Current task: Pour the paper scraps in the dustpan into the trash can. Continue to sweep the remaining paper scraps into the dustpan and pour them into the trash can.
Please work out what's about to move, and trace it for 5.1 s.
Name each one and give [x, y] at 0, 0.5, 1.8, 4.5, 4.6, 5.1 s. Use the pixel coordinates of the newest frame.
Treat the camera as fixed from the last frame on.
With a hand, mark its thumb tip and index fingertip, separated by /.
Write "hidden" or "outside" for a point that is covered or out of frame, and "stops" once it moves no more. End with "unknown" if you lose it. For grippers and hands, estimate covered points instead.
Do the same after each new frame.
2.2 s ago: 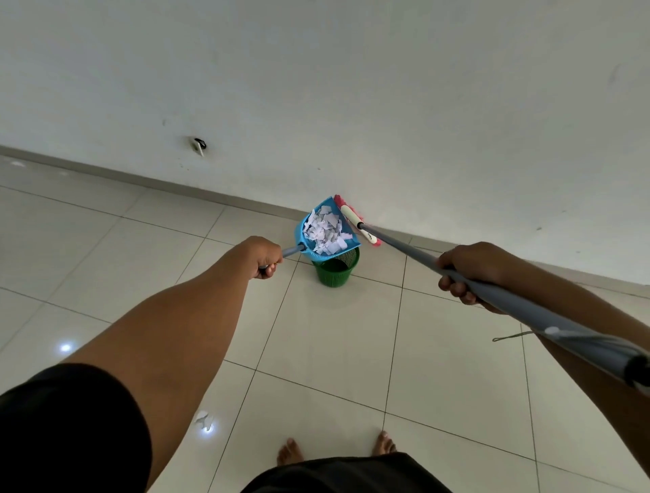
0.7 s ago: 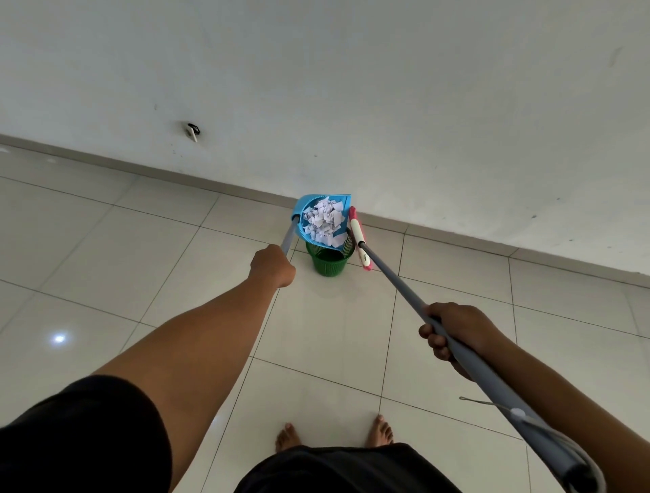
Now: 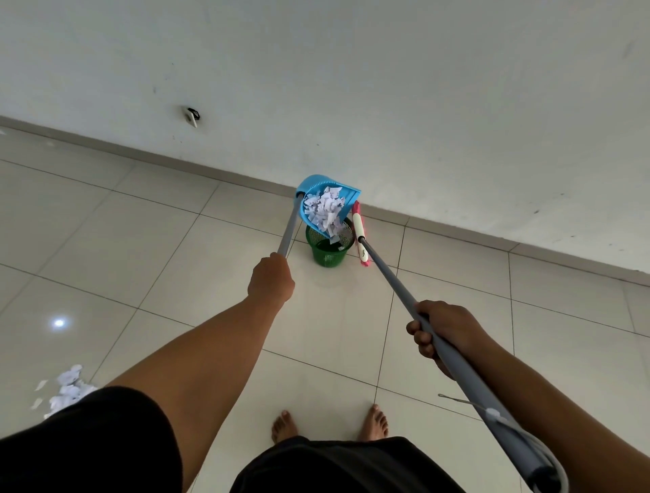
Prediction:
blue long-handled dustpan: [323, 205] [319, 206] [321, 209] outside outside outside
pink broom with gray handle: [394, 283] [391, 285] [390, 286] outside outside outside
pile of white paper scraps: [325, 211] [321, 217] [326, 245] hidden hidden hidden
pile of white paper scraps: hidden [67, 426] [67, 426] [67, 426] [61, 447] outside
left hand: [281, 277]/[275, 267] [274, 282]/[268, 270] [272, 287]/[264, 265] outside outside outside
right hand: [416, 310]/[408, 319] [410, 311]/[403, 320] [409, 311]/[401, 319] outside outside outside

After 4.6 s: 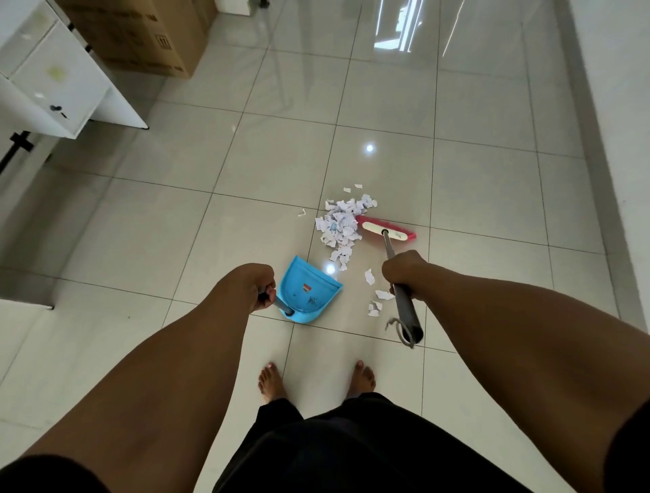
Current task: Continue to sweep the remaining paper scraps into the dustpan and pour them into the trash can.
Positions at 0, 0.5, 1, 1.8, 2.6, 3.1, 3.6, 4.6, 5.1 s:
blue long-handled dustpan: [306, 291] [251, 288] [231, 286] [231, 283] [227, 289] [235, 292] [234, 305] [260, 312] [247, 325]
pink broom with gray handle: [390, 251] [333, 285] [296, 256] [290, 244] [268, 244] [295, 277] [307, 299] [306, 313] [253, 342]
pile of white paper scraps: [338, 234] [315, 260] [314, 261] [314, 274] [314, 275] [320, 282] [322, 291] [326, 292] [296, 314]
left hand: [268, 289]/[274, 286] [227, 271]/[232, 272] [208, 270]/[211, 269] [208, 270]/[214, 271] [208, 271]/[213, 271] [217, 274]/[222, 274] [221, 281]/[224, 281] [269, 254]/[273, 256] [263, 254]/[269, 256]
right hand: [390, 272]/[394, 271] [345, 316]/[348, 316] [303, 274]/[306, 277] [304, 254]/[297, 261] [283, 255]/[282, 265] [314, 298]/[321, 300] [331, 331]/[332, 340] [287, 343]/[281, 347] [231, 387]/[241, 389]

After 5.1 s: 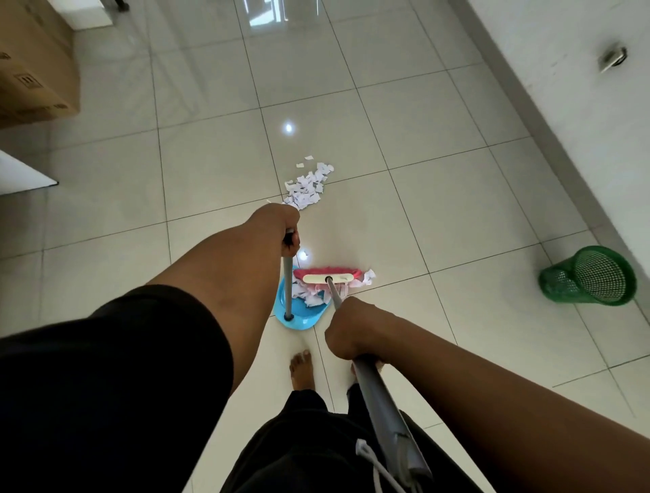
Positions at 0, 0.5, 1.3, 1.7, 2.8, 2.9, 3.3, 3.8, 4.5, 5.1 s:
blue long-handled dustpan: [302, 302] [299, 304] [304, 293] [302, 302] [331, 358] [334, 360] [337, 371] [341, 404] [341, 421] [345, 428]
pink broom with gray handle: [336, 298] [349, 300] [352, 301] [354, 302] [416, 334] [408, 343] [400, 416] [432, 446] [448, 425] outside
pile of white paper scraps: [313, 293] [305, 299] [306, 300] [306, 300] [338, 352] [341, 354] [359, 401] [348, 395] [347, 415] [351, 420]
left hand: [285, 232]/[293, 229] [306, 220]/[298, 233] [299, 232]/[292, 238] [298, 245]/[300, 252] [340, 310]/[339, 315] [342, 311]/[341, 317] [349, 314]/[347, 316] [337, 346]/[334, 352] [342, 359]/[340, 358] [342, 365]/[339, 363]
right hand: [340, 343]/[346, 343] [373, 318]/[376, 320] unknown

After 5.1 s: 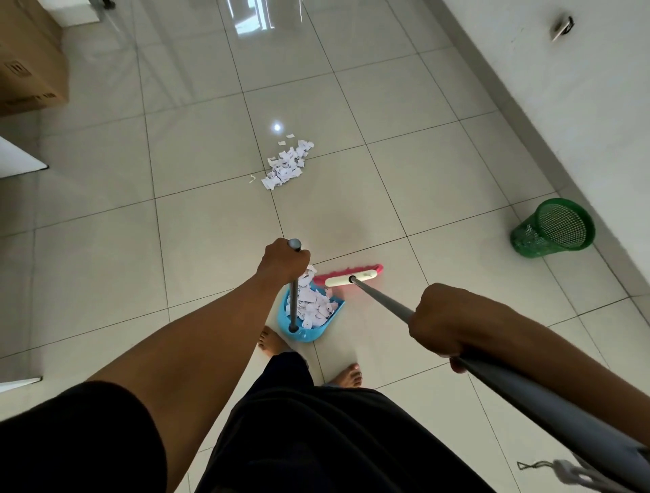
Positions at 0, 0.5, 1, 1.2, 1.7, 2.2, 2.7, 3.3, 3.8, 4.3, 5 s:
blue long-handled dustpan: [308, 312] [308, 311] [307, 315] [308, 323] [307, 346] [305, 363] [303, 373] [332, 347] [413, 273] [487, 203] [621, 133]
pink broom with gray handle: [391, 304] [360, 279] [376, 306] [384, 311] [386, 347] [388, 391] [397, 418] [455, 362] [547, 319] outside outside
pile of white paper scraps: [313, 305] [312, 304] [311, 310] [313, 315] [314, 335] [315, 348] [311, 355] [333, 331] [410, 260] [484, 199] [607, 144]
left hand: [303, 255]/[302, 260] [299, 250]/[300, 254] [296, 260]/[296, 265] [301, 268]/[299, 274] [307, 291]/[303, 300] [303, 341]/[305, 333] [285, 355]/[286, 356] [304, 333]/[309, 338] [377, 266]/[382, 271] [438, 192]/[449, 198] [558, 114]/[562, 120]
right hand: [432, 327]/[434, 330] [375, 293]/[377, 295] [399, 329]/[404, 322] [413, 332]/[418, 330] [421, 373]/[421, 378] [421, 423]/[423, 419] [442, 448]/[440, 465] [490, 389]/[489, 401] [577, 339]/[578, 362] outside outside

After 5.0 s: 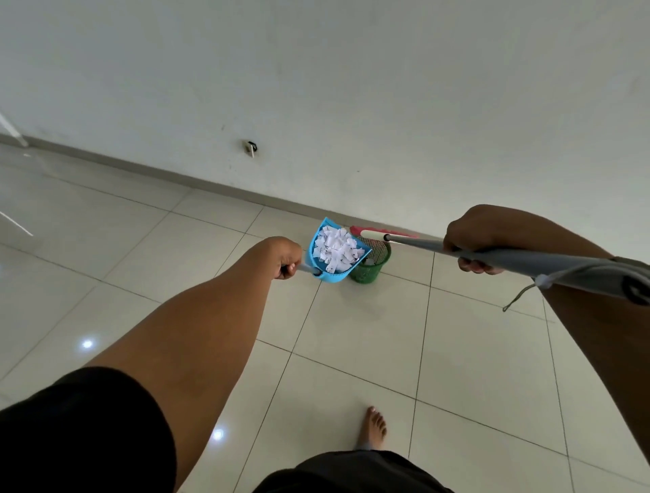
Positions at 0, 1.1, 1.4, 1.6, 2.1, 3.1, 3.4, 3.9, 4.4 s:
blue long-handled dustpan: [336, 251] [370, 188] [373, 191] [375, 191] [378, 191] [383, 189] [384, 188] [368, 171] [268, 214]
pink broom with gray handle: [425, 244] [445, 178] [449, 184] [451, 187] [451, 201] [451, 215] [454, 210] [447, 167] [320, 183]
pile of white paper scraps: [337, 248] [362, 218] [364, 221] [364, 221] [365, 223] [368, 252] stops
left hand: [291, 265]/[298, 269] [330, 199]/[330, 203] [335, 203]/[333, 200] [338, 206]/[336, 200] [339, 208]/[340, 201] [348, 214]/[344, 201] [343, 209]/[340, 199] [334, 172]/[332, 175] [241, 228]/[249, 230]
right hand: [453, 249]/[460, 253] [464, 186]/[467, 189] [468, 193]/[471, 196] [471, 194]/[470, 198] [470, 208]/[471, 215] [466, 223]/[469, 231] [472, 218]/[475, 224] [468, 172]/[469, 180] [337, 175]/[340, 183]

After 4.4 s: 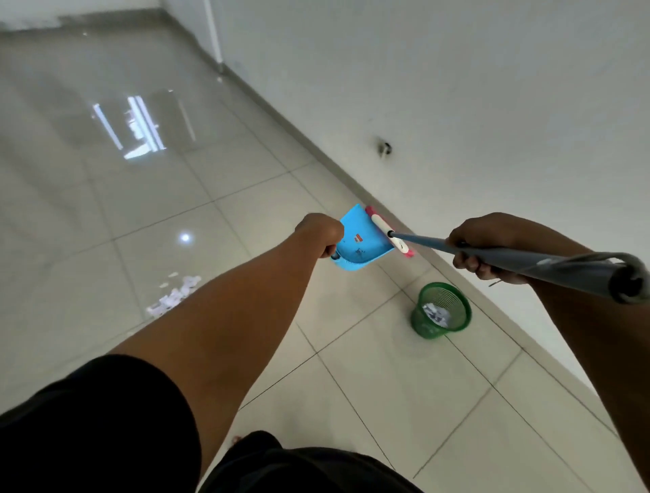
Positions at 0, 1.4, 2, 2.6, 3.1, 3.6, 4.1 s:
blue long-handled dustpan: [359, 239] [74, 312] outside outside outside outside outside
pink broom with gray handle: [429, 242] [112, 206] [95, 225] outside outside outside outside
pile of white paper scraps: [175, 296] [175, 296] [175, 296] outside outside outside outside
left hand: [326, 239]/[332, 245] [17, 327]/[24, 322] outside outside outside outside outside
right hand: [453, 244]/[452, 255] [122, 208]/[129, 211] [100, 234]/[110, 239] outside outside outside outside

